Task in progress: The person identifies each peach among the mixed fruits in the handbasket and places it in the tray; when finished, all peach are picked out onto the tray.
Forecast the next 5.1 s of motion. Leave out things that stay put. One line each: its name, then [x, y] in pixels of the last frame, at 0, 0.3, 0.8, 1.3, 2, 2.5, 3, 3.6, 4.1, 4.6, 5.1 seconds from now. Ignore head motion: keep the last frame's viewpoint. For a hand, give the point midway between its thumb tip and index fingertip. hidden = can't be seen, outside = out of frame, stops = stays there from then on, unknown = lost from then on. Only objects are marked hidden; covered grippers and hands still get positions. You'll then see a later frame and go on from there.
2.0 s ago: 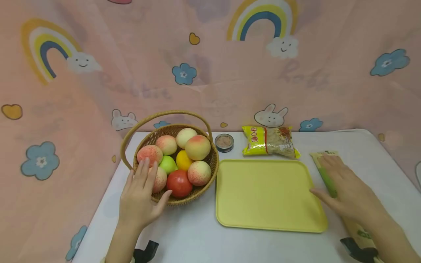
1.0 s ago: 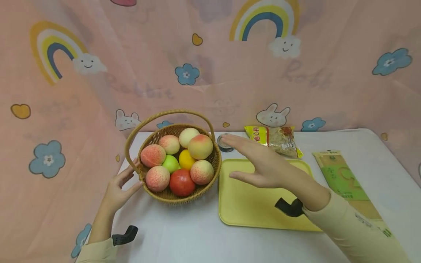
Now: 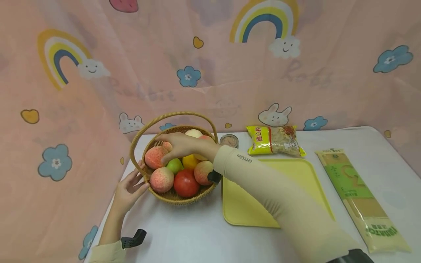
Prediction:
pink peach: [156, 157] [156, 157] [155, 158] [155, 157] [156, 154] [176, 156] [222, 155] [244, 162] [241, 163] stops
right hand: [164, 149] [161, 151] [160, 155] [160, 156] [161, 153] [181, 154] [227, 154] [250, 160] [246, 161] [246, 164] [246, 157]

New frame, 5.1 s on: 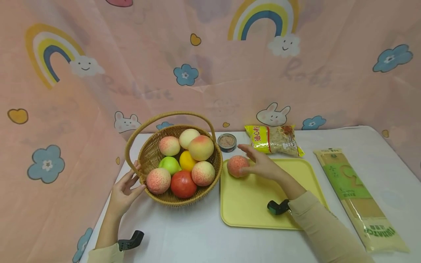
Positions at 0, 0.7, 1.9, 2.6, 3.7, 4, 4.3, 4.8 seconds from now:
yellow peach with red blush: [201, 148] [201, 148] [198, 148] [197, 150] [217, 147] [242, 151] [258, 155] [264, 163]
right hand: [244, 157] [222, 148] [204, 144] [202, 147] [226, 144] [251, 147] [268, 152] [273, 158]

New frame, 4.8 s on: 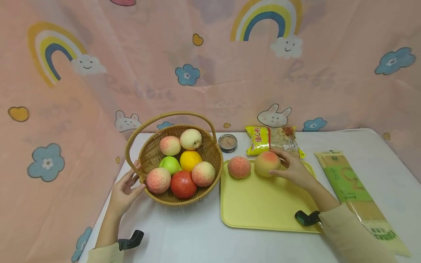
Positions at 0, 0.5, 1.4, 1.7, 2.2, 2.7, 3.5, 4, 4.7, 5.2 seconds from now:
right hand: [274, 159] [274, 163] [271, 156] [259, 152] [217, 148] [184, 142] [171, 139] [171, 141] stops

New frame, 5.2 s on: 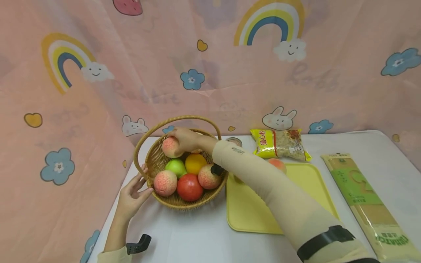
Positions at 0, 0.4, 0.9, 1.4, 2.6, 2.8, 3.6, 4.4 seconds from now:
pink and cream peach: [172, 147] [169, 146] [187, 161] [246, 160] [306, 172] stops
right hand: [176, 145] [175, 144] [194, 158] [254, 158] [314, 170] [313, 171] [293, 157] [219, 149]

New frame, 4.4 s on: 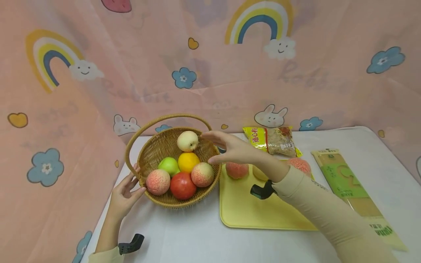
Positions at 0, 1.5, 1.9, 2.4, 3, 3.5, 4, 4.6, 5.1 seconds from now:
pink and cream peach: [187, 141] [186, 142] [187, 142] [187, 143] [185, 144] [179, 142] [201, 150] [243, 175] [240, 196]
right hand: [211, 147] [185, 137] [187, 137] [187, 140] [187, 143] [182, 142] [205, 149] [250, 172] [244, 192]

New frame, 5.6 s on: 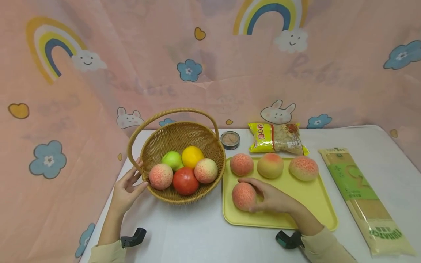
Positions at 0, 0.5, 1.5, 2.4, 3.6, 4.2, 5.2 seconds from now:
pink and cream peach: [161, 176] [161, 176] [161, 176] [160, 177] [162, 165] [200, 164] [276, 198]
right hand: [247, 192] [252, 183] [191, 147] [162, 174] [166, 163] [205, 162] [281, 192]

